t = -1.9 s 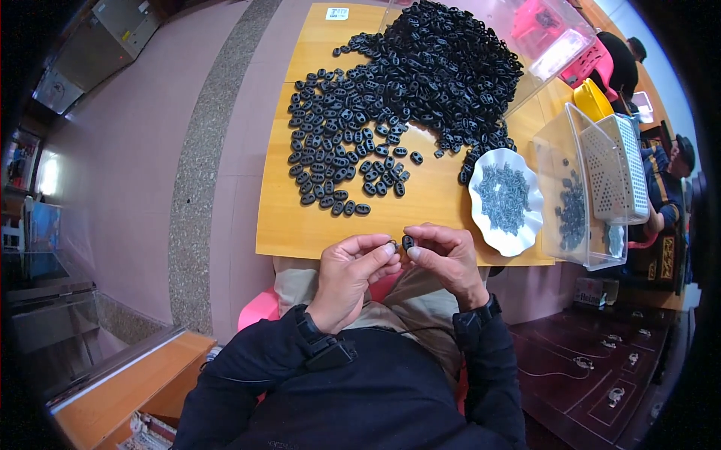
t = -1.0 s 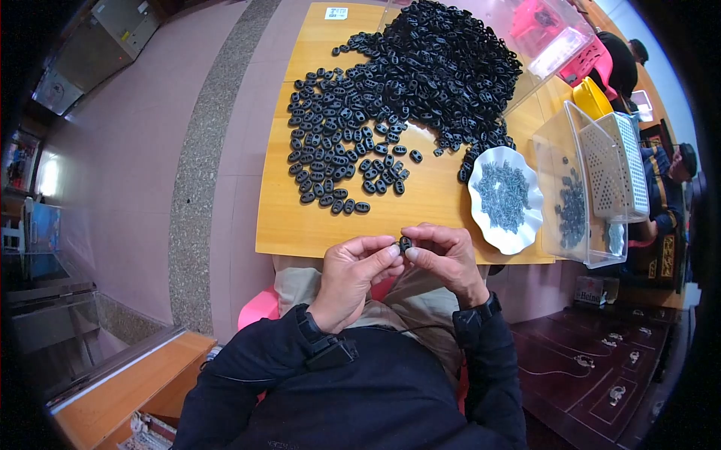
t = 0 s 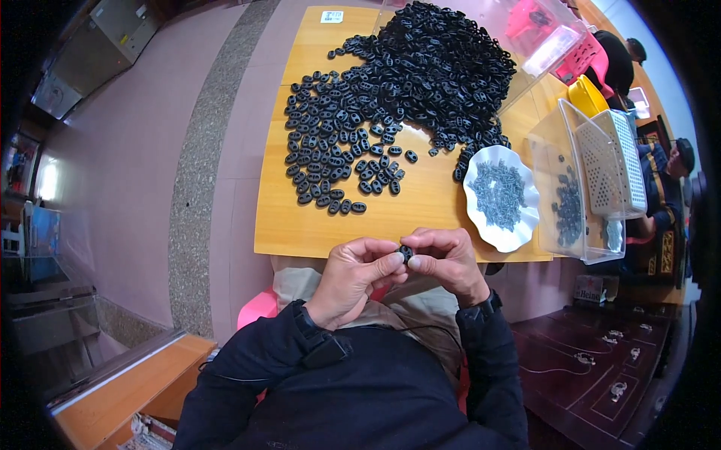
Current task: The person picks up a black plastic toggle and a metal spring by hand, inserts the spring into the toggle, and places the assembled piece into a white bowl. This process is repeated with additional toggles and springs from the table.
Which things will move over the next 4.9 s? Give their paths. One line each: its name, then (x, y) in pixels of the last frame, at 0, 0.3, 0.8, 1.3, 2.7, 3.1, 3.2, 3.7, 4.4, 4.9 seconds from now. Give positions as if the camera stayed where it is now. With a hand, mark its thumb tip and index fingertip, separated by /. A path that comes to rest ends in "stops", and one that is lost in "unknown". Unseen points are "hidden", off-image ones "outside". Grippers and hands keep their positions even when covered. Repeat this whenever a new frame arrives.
black oval toggle housing: (406, 253) (407, 256) (432, 248) hidden hidden hidden hidden hidden hidden hidden
small black toggle plunger: (400, 174) (400, 174) (400, 174) (400, 174) (408, 253) stops
small metal spring: hidden hidden hidden hidden hidden hidden hidden (505, 216) (457, 234) (413, 250)
right hand: (412, 261)/(404, 242) (413, 264)/(404, 245) (439, 258)/(437, 238) (497, 218)/(499, 205) (429, 254)/(426, 240) (493, 210)/(497, 205) (493, 209)/(495, 207) (495, 210)/(498, 209) (497, 215)/(496, 213) (421, 248)/(417, 246)

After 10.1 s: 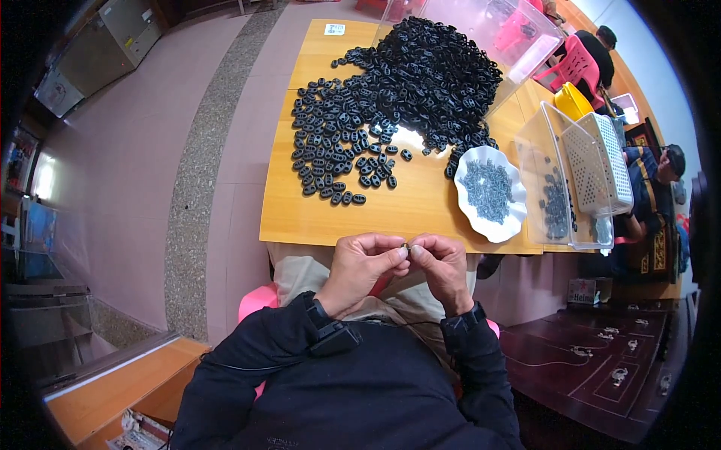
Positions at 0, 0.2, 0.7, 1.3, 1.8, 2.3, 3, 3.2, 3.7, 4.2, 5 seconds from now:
black oval toggle housing: (392, 182) (392, 182) (392, 182) (394, 188) (407, 207) (407, 218) (405, 224) (405, 225) (403, 226) (403, 228) (401, 232)
small black toggle plunger: (406, 246) (404, 248) (396, 234) (385, 225) (386, 226) (388, 230) (389, 231) (390, 231) (390, 232) (391, 232) (395, 238)
small metal spring: (409, 246) (407, 248) (400, 234) (391, 223) (391, 224) (393, 230) (395, 232) (396, 232) (396, 232) (396, 232) hidden
left hand: (400, 250)/(404, 243) (400, 251)/(403, 244) (392, 238)/(394, 230) (382, 229)/(383, 221) (382, 231)/(382, 224) stops
right hand: (415, 249)/(409, 250) (413, 251)/(408, 251) (417, 230)/(414, 228) (398, 193)/(404, 185) (410, 211)/(407, 200) (409, 229)/(404, 211) (407, 239)/(401, 219) (407, 240)/(401, 220) (406, 241)/(401, 222) stops

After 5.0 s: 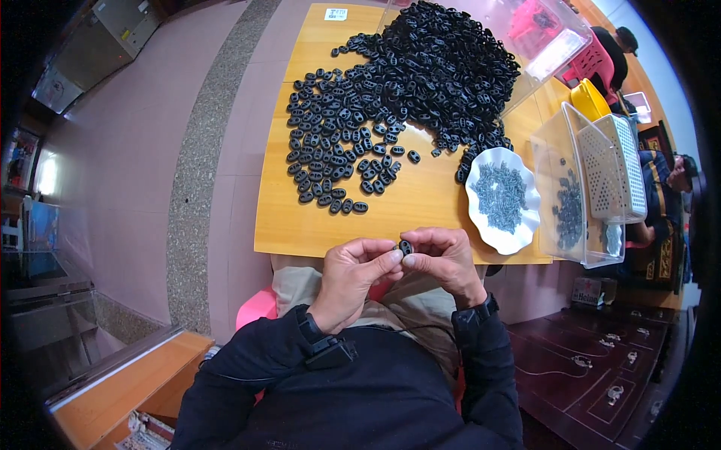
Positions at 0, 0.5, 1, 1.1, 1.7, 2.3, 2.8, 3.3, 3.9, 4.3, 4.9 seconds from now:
small black toggle plunger: (436, 152) (436, 152) (436, 152) (436, 152) (436, 152) (435, 152) (420, 201) (417, 225) (411, 260) (407, 255) (404, 252)
left hand: (393, 254)/(394, 246) (400, 263)/(400, 257) (398, 257)/(402, 253) (399, 255)/(405, 255) (400, 257)/(405, 258) (400, 256)/(404, 256) (399, 253)/(403, 253) (393, 247)/(397, 247) (403, 257)/(412, 259) (400, 255)/(408, 246) (398, 253)/(402, 247)
right hand: (408, 257)/(402, 236) (413, 271)/(407, 249) (410, 265)/(401, 245) (413, 267)/(405, 247) (599, 231)/(607, 220) (437, 175)/(442, 154) (423, 211)/(427, 206) (428, 268)/(425, 256) (427, 270)/(432, 260) (491, 206)/(495, 197) (495, 203)/(496, 202)

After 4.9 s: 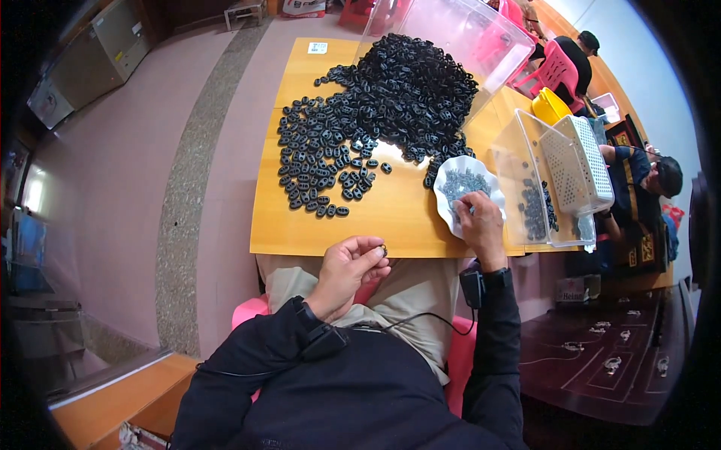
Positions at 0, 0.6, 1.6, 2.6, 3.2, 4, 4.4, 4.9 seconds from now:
small metal spring: (470, 208) (480, 211) (392, 249) hidden hidden (391, 251) (392, 250) hidden
right hand: (463, 204)/(464, 203) (468, 204)/(470, 204) (396, 251)/(395, 252) (395, 253)/(400, 251) (396, 254)/(398, 251) (397, 254)/(400, 248) (396, 256)/(397, 248) (400, 262)/(401, 255)

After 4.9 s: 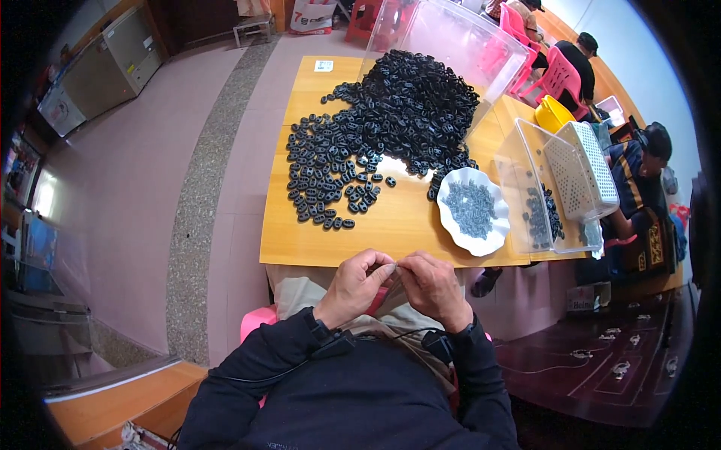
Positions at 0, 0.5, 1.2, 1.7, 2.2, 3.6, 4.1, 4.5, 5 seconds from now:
right hand: (403, 272)/(404, 265) (407, 275)/(400, 265) (405, 274)/(406, 274) (403, 270)/(406, 274) (404, 272)/(408, 275) (407, 268)/(403, 284) (478, 219)/(479, 214) (402, 268)/(400, 253) (396, 265)/(393, 258)

